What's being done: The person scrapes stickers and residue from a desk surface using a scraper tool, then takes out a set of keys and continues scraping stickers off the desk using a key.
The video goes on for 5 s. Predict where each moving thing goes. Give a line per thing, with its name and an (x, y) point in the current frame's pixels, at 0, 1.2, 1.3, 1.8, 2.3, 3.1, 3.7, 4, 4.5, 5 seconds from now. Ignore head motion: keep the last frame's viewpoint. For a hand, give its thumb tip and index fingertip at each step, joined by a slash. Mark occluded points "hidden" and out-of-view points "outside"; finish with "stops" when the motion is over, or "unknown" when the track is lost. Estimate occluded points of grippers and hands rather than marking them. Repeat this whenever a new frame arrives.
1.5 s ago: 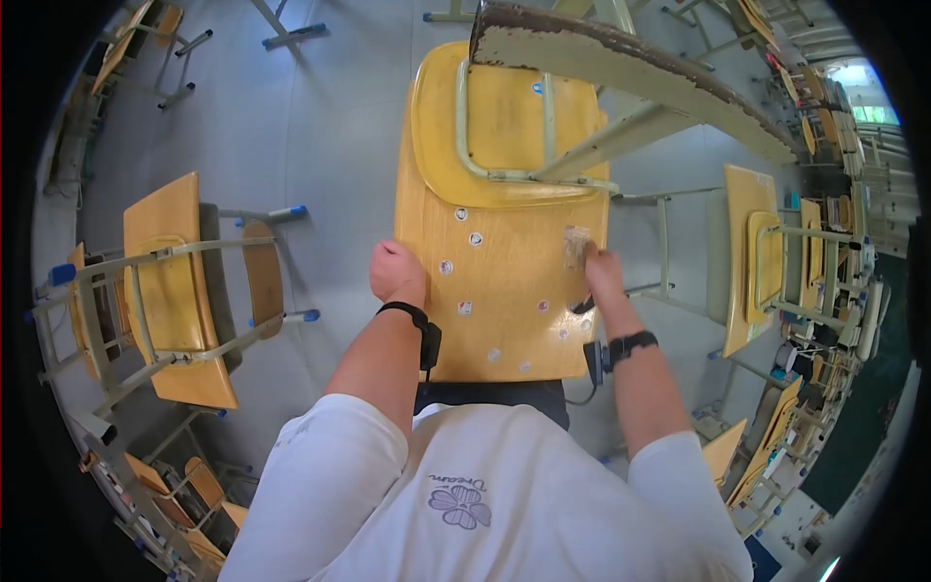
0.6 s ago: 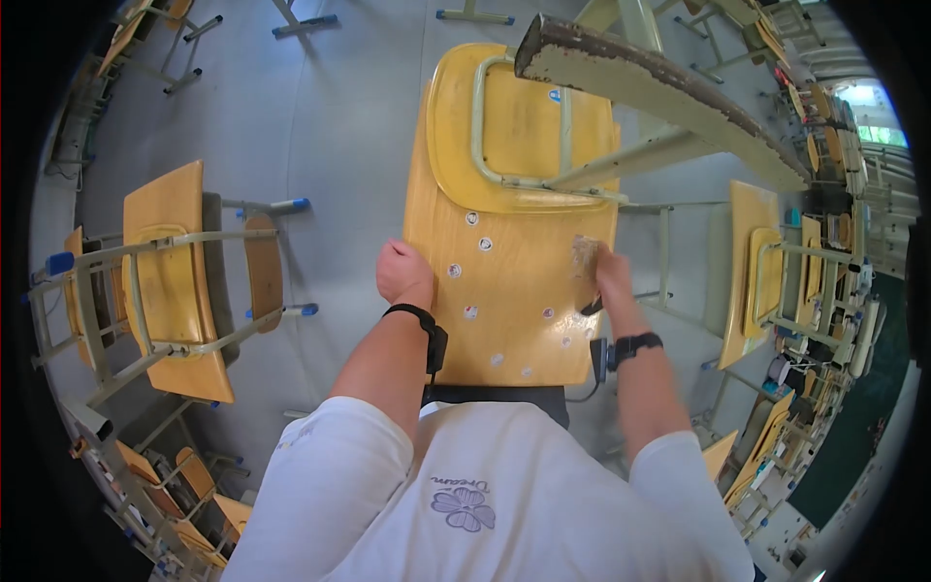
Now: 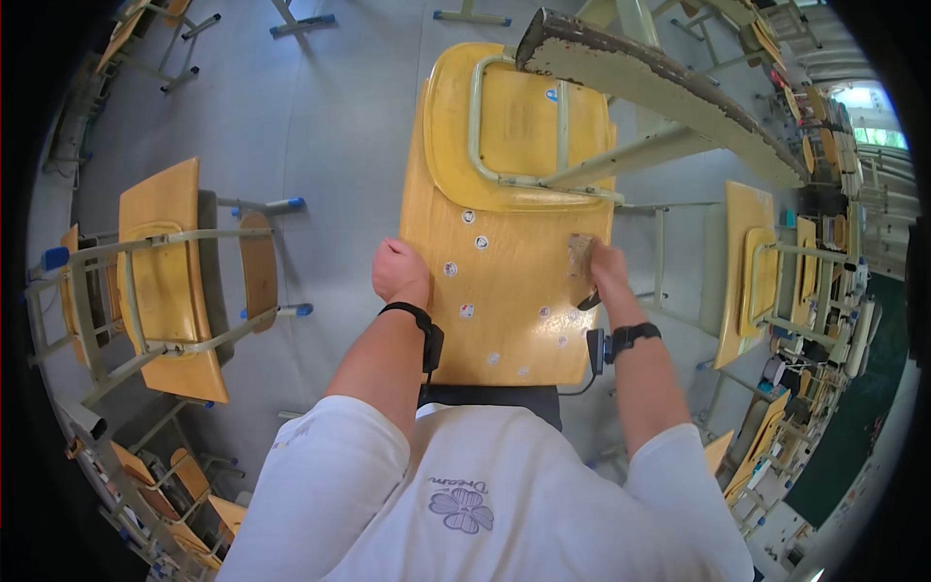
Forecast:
bunch of keys with black fob: (589, 300) (587, 310) (588, 310) (598, 321) (589, 324) (583, 317) (582, 321) (578, 319) (577, 310) (583, 325)
right hand: (597, 234)/(589, 259) (587, 301)/(592, 311) (585, 303)/(590, 315) (597, 292)/(599, 313) (597, 277)/(588, 299) (595, 265)/(586, 287) (591, 267)/(585, 291) (590, 262)/(582, 286) stops

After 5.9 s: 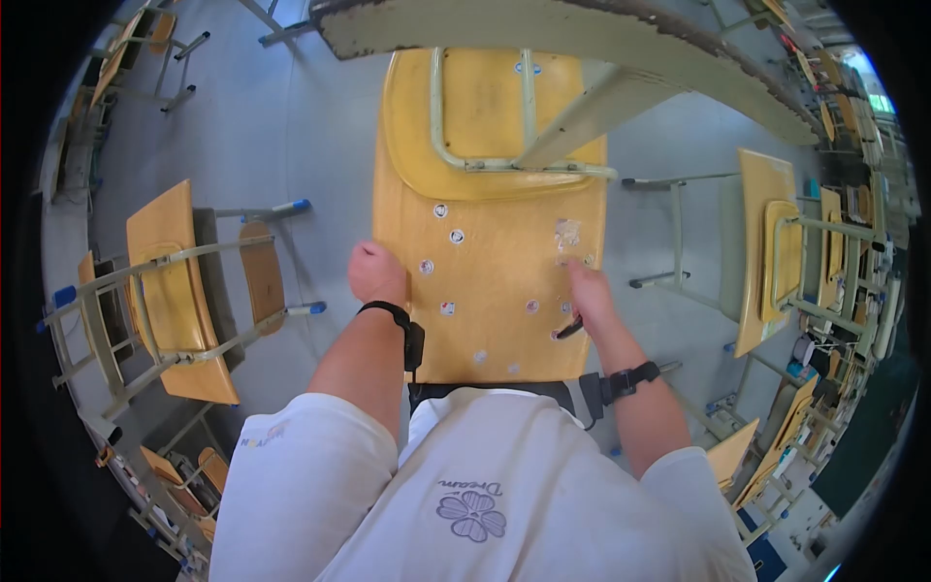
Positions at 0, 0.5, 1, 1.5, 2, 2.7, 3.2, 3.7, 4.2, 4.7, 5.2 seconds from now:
bunch of keys with black fob: (572, 323) (575, 307) (571, 293) (576, 308) (574, 294) (571, 288) (581, 317) (580, 299) (585, 312) (583, 296) (587, 301)
right hand: (573, 251)/(570, 280) (573, 240)/(570, 268) (572, 226)/(568, 254) (573, 237)/(577, 262) (574, 222)/(579, 248) (574, 215)/(574, 241) (581, 246)/(581, 273) (576, 229)/(582, 255) (577, 238)/(581, 265) (575, 221)/(579, 250) (575, 233)/(576, 263)

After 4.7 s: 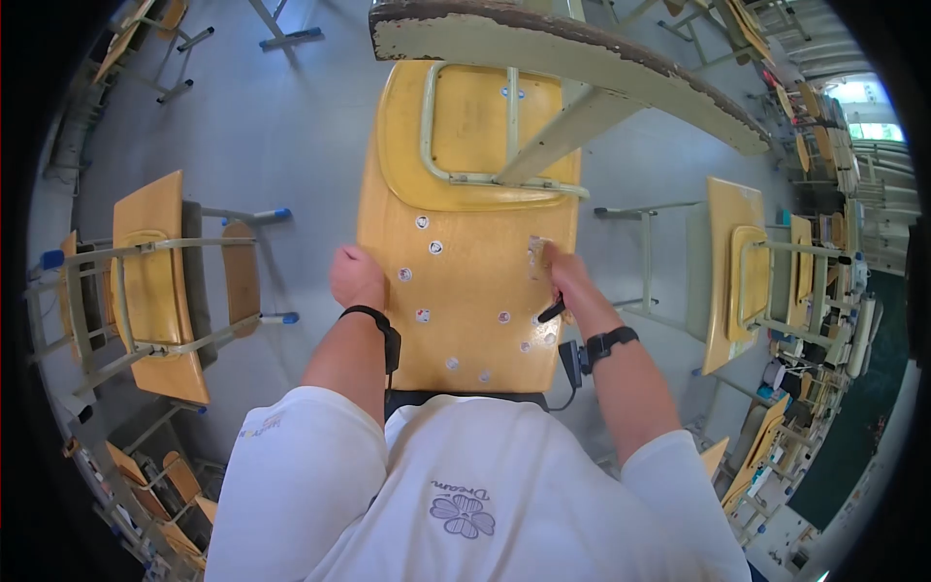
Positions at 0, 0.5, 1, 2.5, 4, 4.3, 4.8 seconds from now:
bunch of keys with black fob: (553, 308) (556, 313) (556, 323) (546, 294) (548, 336) stops
right hand: (548, 238)/(550, 265) (547, 249)/(547, 278) (539, 251)/(542, 281) (537, 222)/(540, 250) (553, 294)/(548, 319) (553, 287)/(551, 312) (551, 281)/(550, 304)

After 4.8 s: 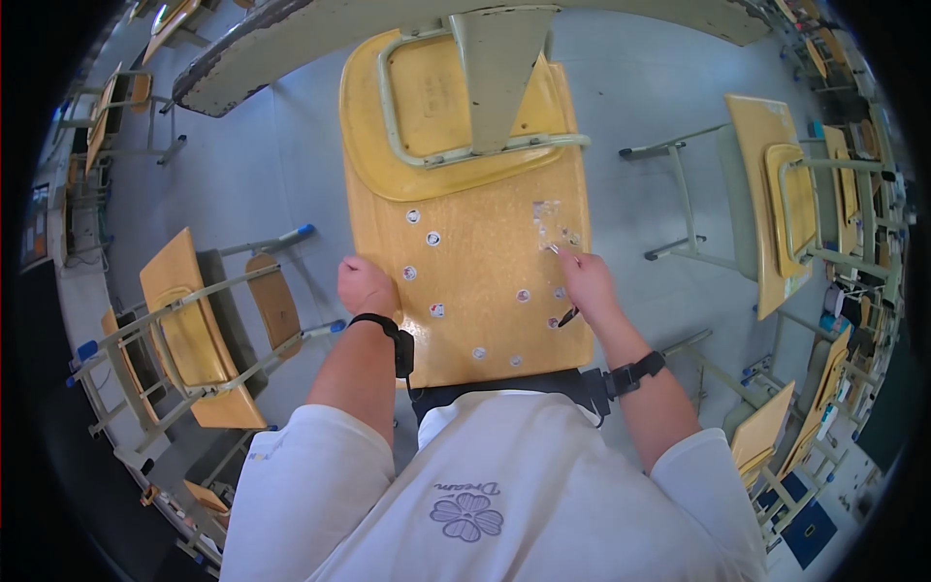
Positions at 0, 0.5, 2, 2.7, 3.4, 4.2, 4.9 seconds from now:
bunch of keys with black fob: (569, 310) (583, 314) (568, 311) (560, 322) (537, 323) (533, 294) (538, 302)
right hand: (565, 248)/(571, 272) (567, 251)/(572, 274) (554, 245)/(562, 273) (553, 251)/(555, 277) (543, 250)/(546, 279) (538, 215)/(540, 245) (540, 220)/(543, 247)

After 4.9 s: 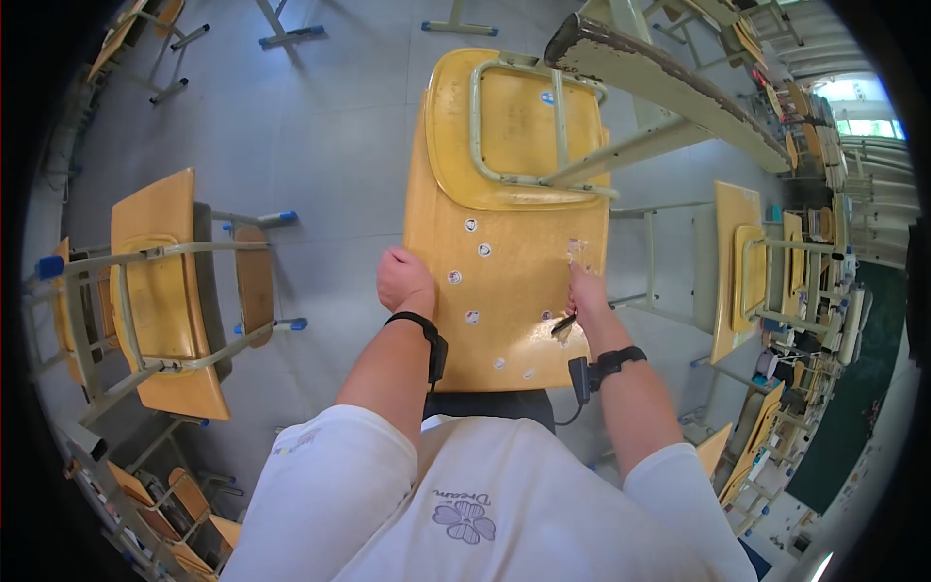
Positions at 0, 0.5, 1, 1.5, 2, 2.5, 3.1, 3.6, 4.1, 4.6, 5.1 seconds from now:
bunch of keys with black fob: (564, 322) (561, 295) (565, 315) (560, 304) (558, 291) (548, 327) (523, 320) (517, 288) (513, 279) (525, 307) (525, 307)
right hand: (576, 254)/(578, 276) (571, 232)/(573, 256) (574, 245)/(575, 270) (573, 236)/(570, 258) (573, 230)/(572, 253) (551, 281)/(544, 280) (524, 290)/(515, 280) (508, 276)/(512, 276) (509, 262)/(511, 261) (595, 278)/(599, 276) (593, 279)/(602, 258)

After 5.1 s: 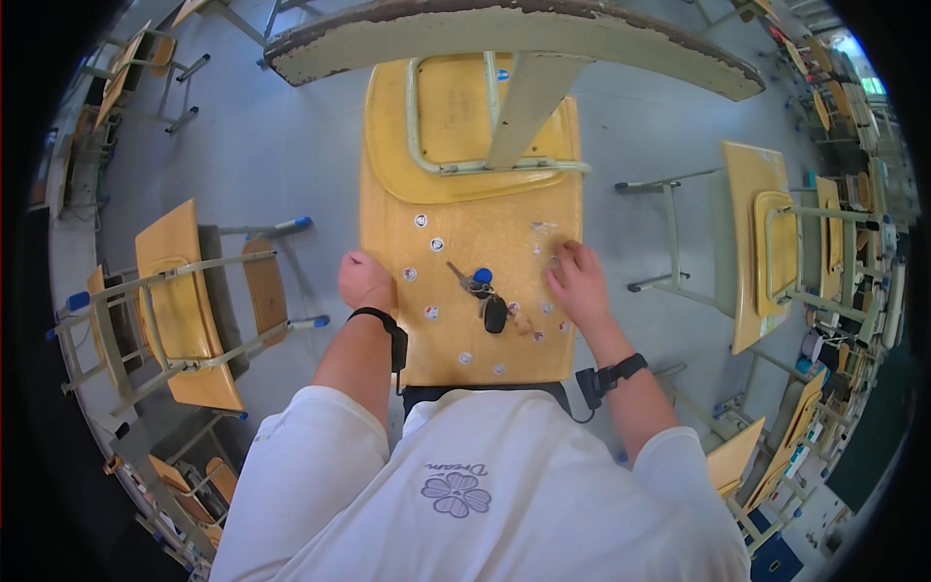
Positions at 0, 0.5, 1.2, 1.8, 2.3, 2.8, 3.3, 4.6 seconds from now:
right hand: (554, 267)/(562, 243) (556, 256)/(558, 253) (556, 237)/(557, 233) (550, 232)/(551, 229) (550, 231)/(551, 230) (537, 236)/(538, 230) (538, 233)/(541, 228) (529, 230)/(530, 223)

